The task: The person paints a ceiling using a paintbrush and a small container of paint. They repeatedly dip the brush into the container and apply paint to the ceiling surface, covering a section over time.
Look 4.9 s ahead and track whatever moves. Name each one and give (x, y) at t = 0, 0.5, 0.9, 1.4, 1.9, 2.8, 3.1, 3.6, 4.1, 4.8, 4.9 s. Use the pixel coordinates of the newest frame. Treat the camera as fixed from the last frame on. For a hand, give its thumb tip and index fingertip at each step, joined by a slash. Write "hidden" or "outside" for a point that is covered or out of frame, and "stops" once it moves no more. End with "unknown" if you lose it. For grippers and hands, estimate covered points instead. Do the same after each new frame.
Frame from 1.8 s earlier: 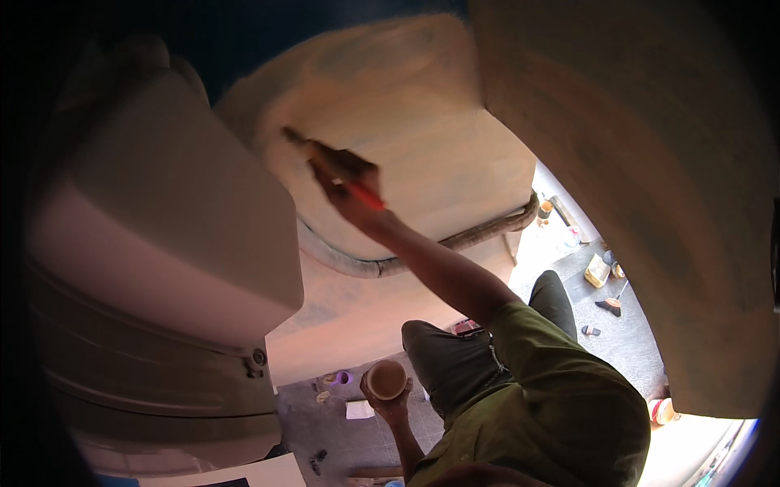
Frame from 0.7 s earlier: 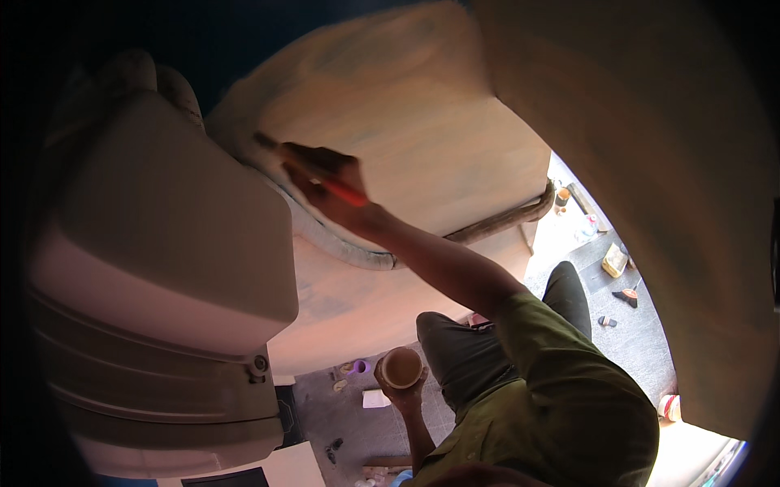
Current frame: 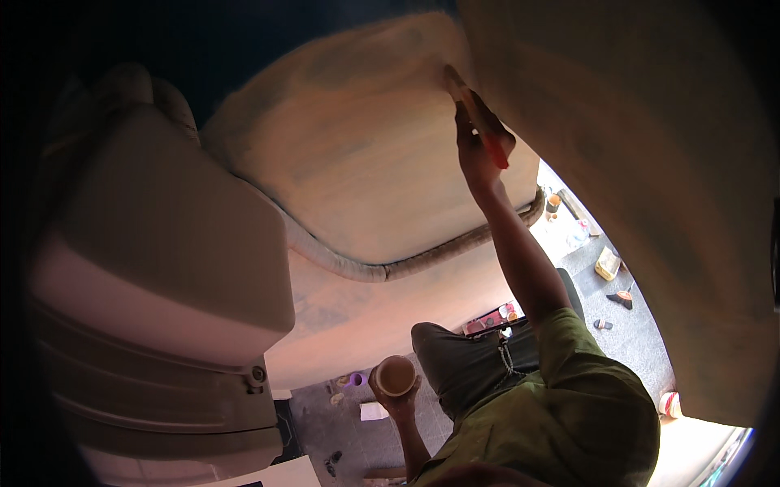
wooden paintbrush with red-tipped handle: (474, 114) (263, 162) (454, 90) (251, 161) (438, 67) (348, 81) (459, 62) (298, 99) (442, 39) (425, 209) (450, 243)
small cup of peach paint: (395, 376) (392, 386) (391, 380) (395, 381) (394, 375) (394, 384) (396, 376) (395, 378) (399, 375) (412, 370) (421, 366)
left hand: (422, 377)/(382, 368) (418, 384)/(378, 377) (417, 380)/(378, 372) (422, 380)/(381, 372) (420, 376)/(380, 367) (421, 381)/(381, 373) (423, 378)/(381, 368) (420, 379)/(379, 369) (428, 380)/(385, 362) (440, 376)/(396, 355) (444, 373)/(401, 349)
right hand: (457, 107)/(464, 94) (260, 162)/(253, 145) (430, 89)/(436, 74) (239, 175)/(231, 155) (411, 67)/(418, 53) (330, 86)/(332, 71) (440, 52)/(447, 35) (284, 99)/(285, 77) (428, 31)/(437, 7) (405, 211)/(404, 193) (433, 250)/(431, 236)

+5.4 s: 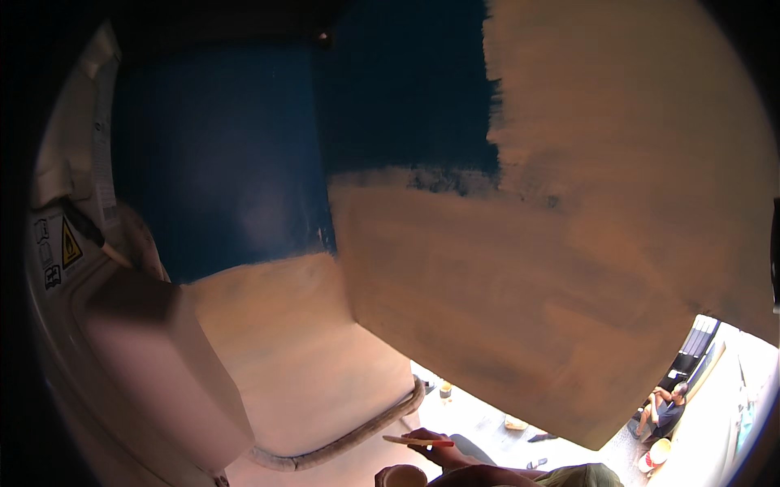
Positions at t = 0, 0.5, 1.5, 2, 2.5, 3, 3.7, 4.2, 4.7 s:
wooden paintbrush with red-tipped handle: (418, 442) (413, 446) (411, 464) (403, 460) (390, 451) (390, 446) (355, 458) (369, 468) (367, 470)
small cup of peach paint: (405, 477) (403, 478) (421, 482) (418, 477) (408, 467) (410, 465) (413, 465) (422, 465) (425, 461)
left hand: (408, 472)/(371, 452) (416, 471)/(380, 451) outside/(408, 463) outside/(400, 459) (431, 476)/(389, 451) (425, 476)/(393, 451) (366, 467)/(348, 451) (370, 472)/(350, 466) (371, 474)/(361, 468)
right hand: (410, 448)/(408, 438) (405, 453)/(402, 443) (412, 469)/(400, 458) (414, 465)/(403, 452) (421, 485)/(406, 450) (414, 485)/(409, 449) (418, 484)/(412, 447) (422, 484)/(417, 449) (422, 479)/(420, 445)

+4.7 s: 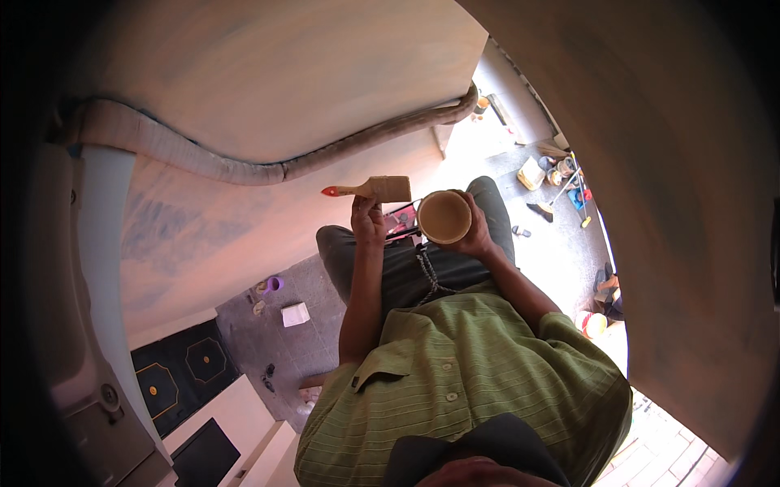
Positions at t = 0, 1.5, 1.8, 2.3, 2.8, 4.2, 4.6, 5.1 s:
wooden paintbrush with red-tipped handle: (368, 190) (374, 187) (418, 191) (450, 199) (453, 202) (437, 209) (440, 215) (442, 217)
small cup of peach paint: (444, 217) (445, 212) (443, 212) (449, 211) (448, 211) (456, 190) stops
left hand: (371, 197)/(363, 185) (393, 197)/(381, 178) (420, 205)/(419, 188) (444, 211)/(442, 195) (449, 212)/(446, 200) (434, 221)/(445, 197) (440, 224)/(454, 204) (442, 223)/(457, 206)
right hand: (429, 240)/(447, 192) (429, 231)/(447, 188) (425, 232)/(446, 188) (426, 231)/(451, 185) (427, 231)/(452, 186) (435, 206)/(468, 175) stops

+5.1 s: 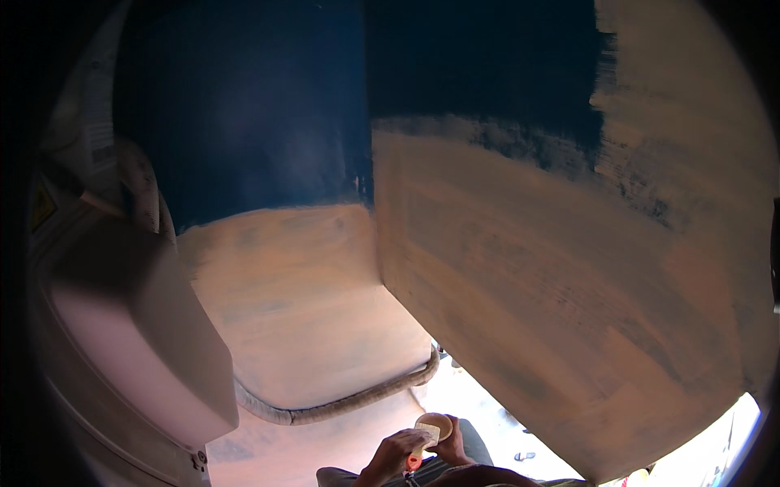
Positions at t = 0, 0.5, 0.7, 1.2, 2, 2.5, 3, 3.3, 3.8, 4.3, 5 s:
wooden paintbrush with red-tipped handle: (420, 447) (421, 446) (422, 448) (425, 447) (418, 448) (425, 455) (427, 455) (427, 456) (424, 452) (364, 379) (307, 142)
left hand: (422, 451)/(430, 437) (424, 456)/(433, 438) (423, 454)/(433, 438) (420, 451)/(433, 439) (420, 448)/(429, 433) (428, 455)/(436, 440) (428, 455)/(437, 439) (429, 455)/(436, 441) (426, 454)/(431, 439) (376, 377)/(362, 363) (329, 132)/(314, 125)

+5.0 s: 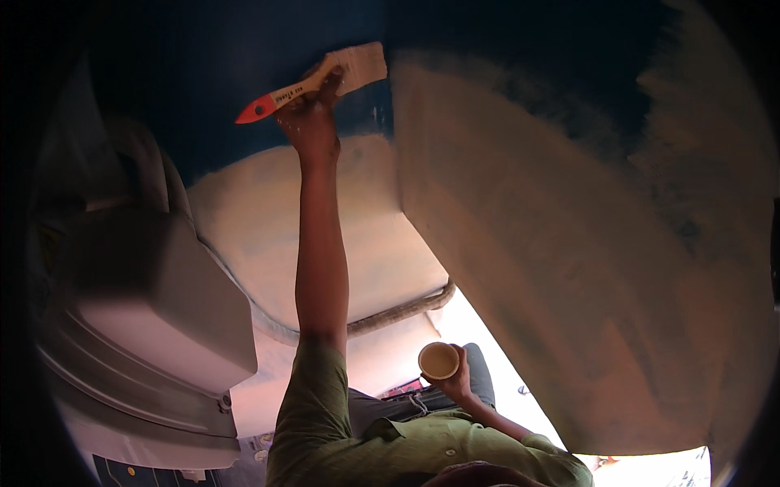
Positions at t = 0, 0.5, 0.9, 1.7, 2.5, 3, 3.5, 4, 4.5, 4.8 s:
wooden paintbrush with red-tipped handle: (317, 82) (321, 47) (327, 49) (427, 146) (354, 70) (347, 114) (333, 58) (343, 59) (569, 305) (447, 227)
left hand: (339, 70)/(324, 63) (349, 36)/(336, 28) (354, 39)/(340, 33) (514, 111)/(466, 63) (386, 68)/(366, 64) (408, 88)/(377, 58) (353, 49)/(342, 48) (370, 49)/(359, 48) (604, 265)/(601, 213) (498, 204)/(459, 139)

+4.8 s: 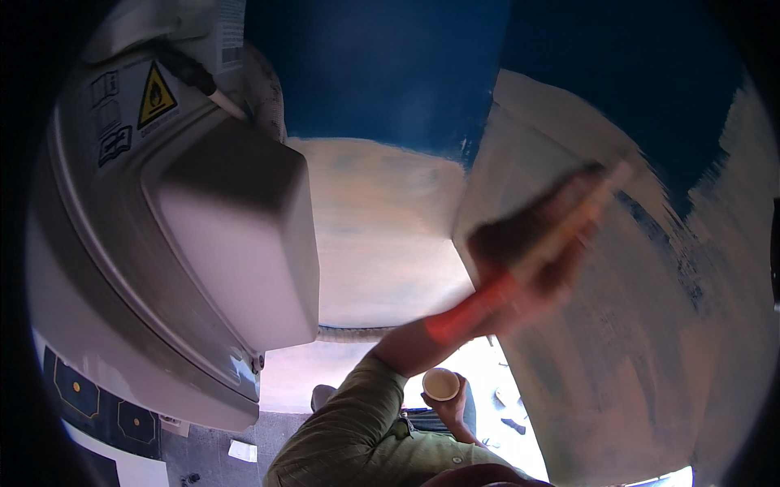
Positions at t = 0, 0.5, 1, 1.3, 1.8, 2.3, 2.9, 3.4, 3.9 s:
wooden paintbrush with red-tipped handle: (539, 253) (439, 101) (480, 128) (569, 293) (510, 147) (489, 142) (476, 124) (495, 145) (461, 183)
left hand: (578, 247)/(569, 191) (458, 98)/(451, 87) (509, 130)/(498, 114) (568, 306)/(587, 231) (523, 154)/(516, 133) (515, 150)/(501, 124) (491, 129)/(482, 111) (513, 149)/(504, 126) (483, 182)/(470, 152)

